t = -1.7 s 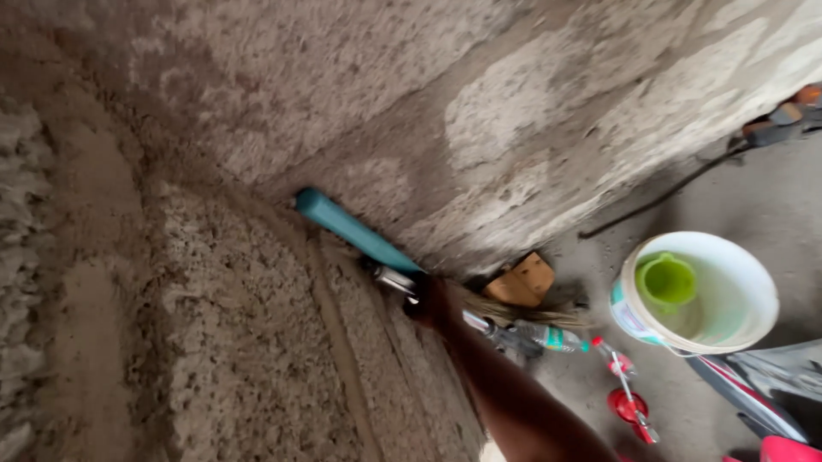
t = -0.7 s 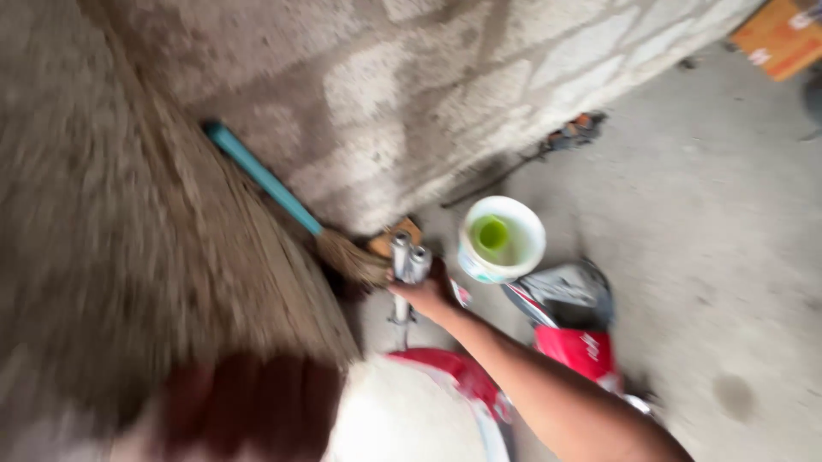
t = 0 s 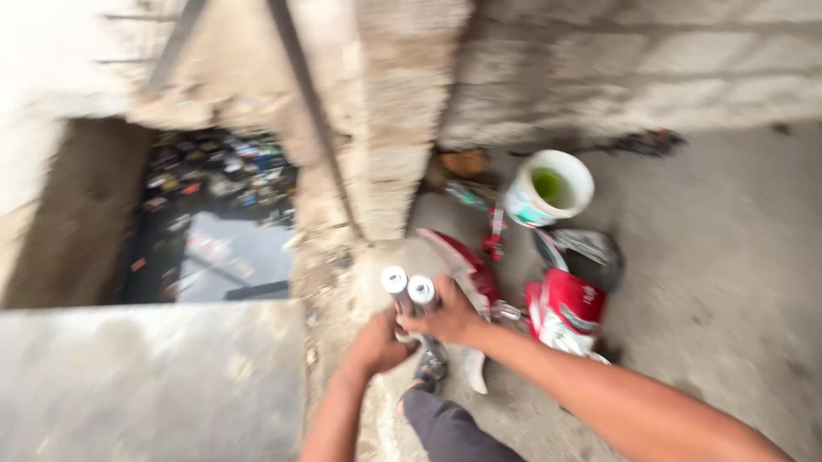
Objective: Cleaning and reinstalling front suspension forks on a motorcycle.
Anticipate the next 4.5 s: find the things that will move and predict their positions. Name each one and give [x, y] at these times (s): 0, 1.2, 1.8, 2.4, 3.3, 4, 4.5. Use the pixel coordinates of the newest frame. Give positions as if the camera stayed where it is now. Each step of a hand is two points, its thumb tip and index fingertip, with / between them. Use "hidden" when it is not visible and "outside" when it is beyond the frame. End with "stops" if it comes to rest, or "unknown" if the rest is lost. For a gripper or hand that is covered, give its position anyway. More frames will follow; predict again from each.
chrome and black fork leg: [425, 314] outside outside outside outside outside outside
chrome and black fork leg: [405, 308] outside outside outside outside outside outside
left hand: [416, 344]/[411, 316] outside outside outside outside outside outside
right hand: [402, 321]/[401, 308] outside outside outside outside outside outside

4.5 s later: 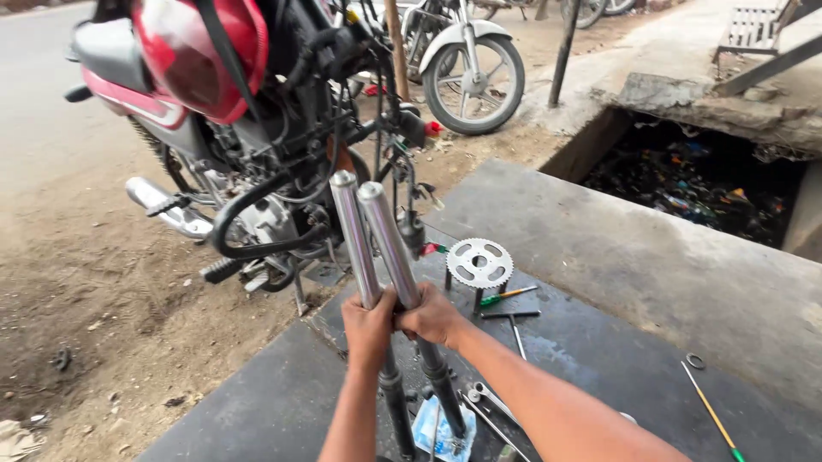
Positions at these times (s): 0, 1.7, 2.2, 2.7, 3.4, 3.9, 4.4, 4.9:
chrome and black fork leg: [414, 308] [333, 311] [348, 303] [356, 301] [353, 296] [350, 300] [356, 302] [357, 307]
chrome and black fork leg: [376, 314] [310, 322] [328, 313] [335, 310] [331, 306] [326, 313] [339, 317] [347, 323]
light blue cleaning rag: hidden hidden hidden hidden [387, 342] [397, 302] [408, 404] [384, 358]
left hand: [392, 287]/[392, 309] [311, 254]/[298, 250] [331, 231]/[319, 229] [344, 227]/[337, 226] [347, 235]/[340, 230] [339, 253]/[335, 233] [355, 242]/[345, 237] [343, 225]/[322, 226]

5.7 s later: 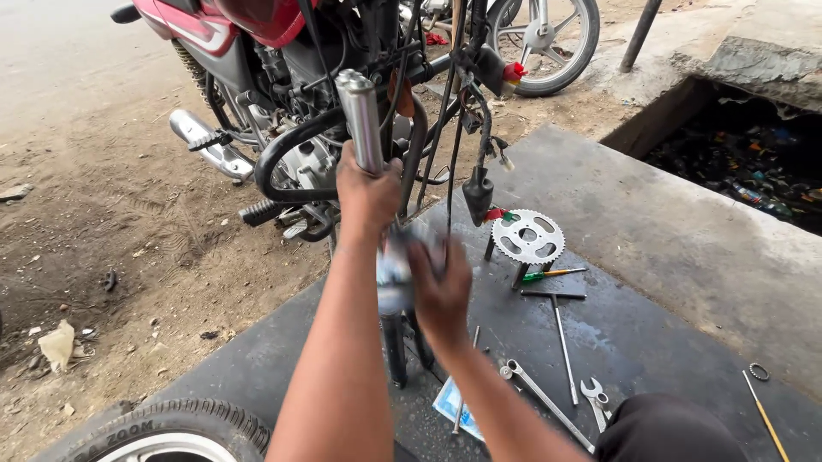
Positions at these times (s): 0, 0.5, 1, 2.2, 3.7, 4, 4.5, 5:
chrome and black fork leg: [403, 257] [397, 252] [390, 251] [381, 260] [360, 263] [352, 259] [352, 267] [361, 273]
chrome and black fork leg: [384, 263] [382, 261] [372, 265] [359, 271] [341, 277] [328, 274] [334, 282] [341, 288]
light blue cleaning rag: [396, 276] [411, 296] [412, 300] [379, 324] [424, 327] [393, 289] [405, 314] [414, 336]
left hand: [395, 162]/[376, 149] [395, 165]/[372, 149] [394, 177]/[376, 171] [371, 191]/[365, 181] [348, 187]/[338, 177] [350, 211]/[345, 185] [345, 203]/[334, 189] [354, 198]/[340, 189]
right hand: [408, 253]/[415, 256] [388, 321]/[402, 298] [425, 305]/[427, 293] [367, 321]/[378, 307] [426, 327]/[434, 319] [380, 309]/[384, 292] [398, 335]/[400, 321] [401, 344]/[405, 340]

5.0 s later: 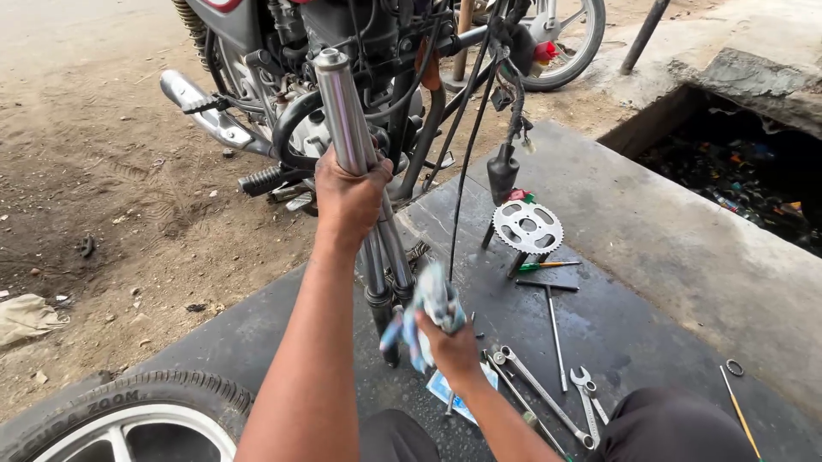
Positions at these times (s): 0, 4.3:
chrome and black fork leg: [392, 241] [426, 201]
chrome and black fork leg: [370, 254] [412, 193]
left hand: [392, 163]/[380, 152] [423, 131]/[419, 102]
right hand: [415, 319]/[416, 316] [469, 315]/[474, 259]

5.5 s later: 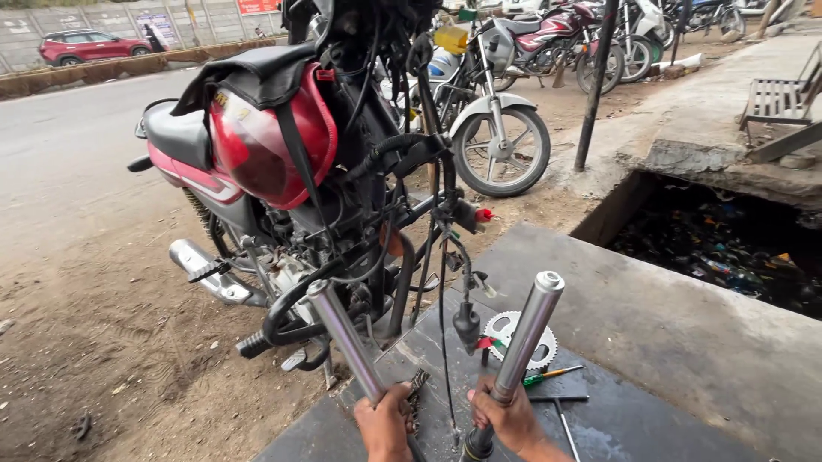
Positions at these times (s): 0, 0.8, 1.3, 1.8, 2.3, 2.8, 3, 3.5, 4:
chrome and black fork leg: [502, 391] [499, 411] [484, 382] [485, 353] [532, 347] [559, 327] [550, 324] [525, 234] [519, 237]
chrome and black fork leg: [379, 400] [391, 416] [388, 390] [410, 418] outside stops
left hand: [405, 383]/[401, 394] [391, 376]/[391, 393] [407, 385]/[384, 396] unknown
right hand: [469, 394]/[483, 408] [471, 404]/[486, 421] [454, 400]/[469, 414] [467, 380]/[474, 370] [508, 363]/[532, 374] [546, 347]/[561, 343] [528, 348]/[546, 343] [497, 244]/[511, 253] [507, 263]/[507, 263]

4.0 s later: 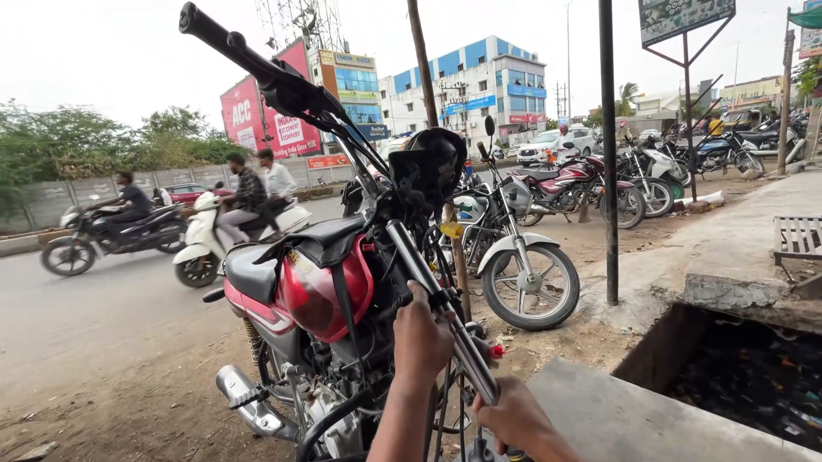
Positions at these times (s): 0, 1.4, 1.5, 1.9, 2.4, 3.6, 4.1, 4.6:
chrome and black fork leg: [485, 388] [452, 354] [450, 351] [447, 354] [458, 369] [461, 374] [459, 376] [451, 388]
left hand: [448, 313]/[411, 280] [383, 241]/[372, 214] [382, 241]/[371, 214] [383, 240]/[361, 210] [395, 290]/[377, 270] [433, 317]/[410, 310] [433, 321]/[412, 313] [423, 320]/[398, 314]
right hand: [478, 410]/[478, 410] [449, 371]/[458, 355] [445, 374]/[447, 367] [441, 372]/[443, 364] [442, 374]/[449, 372] [437, 302]/[442, 306] [435, 301]/[442, 313] [528, 421]/[532, 439]

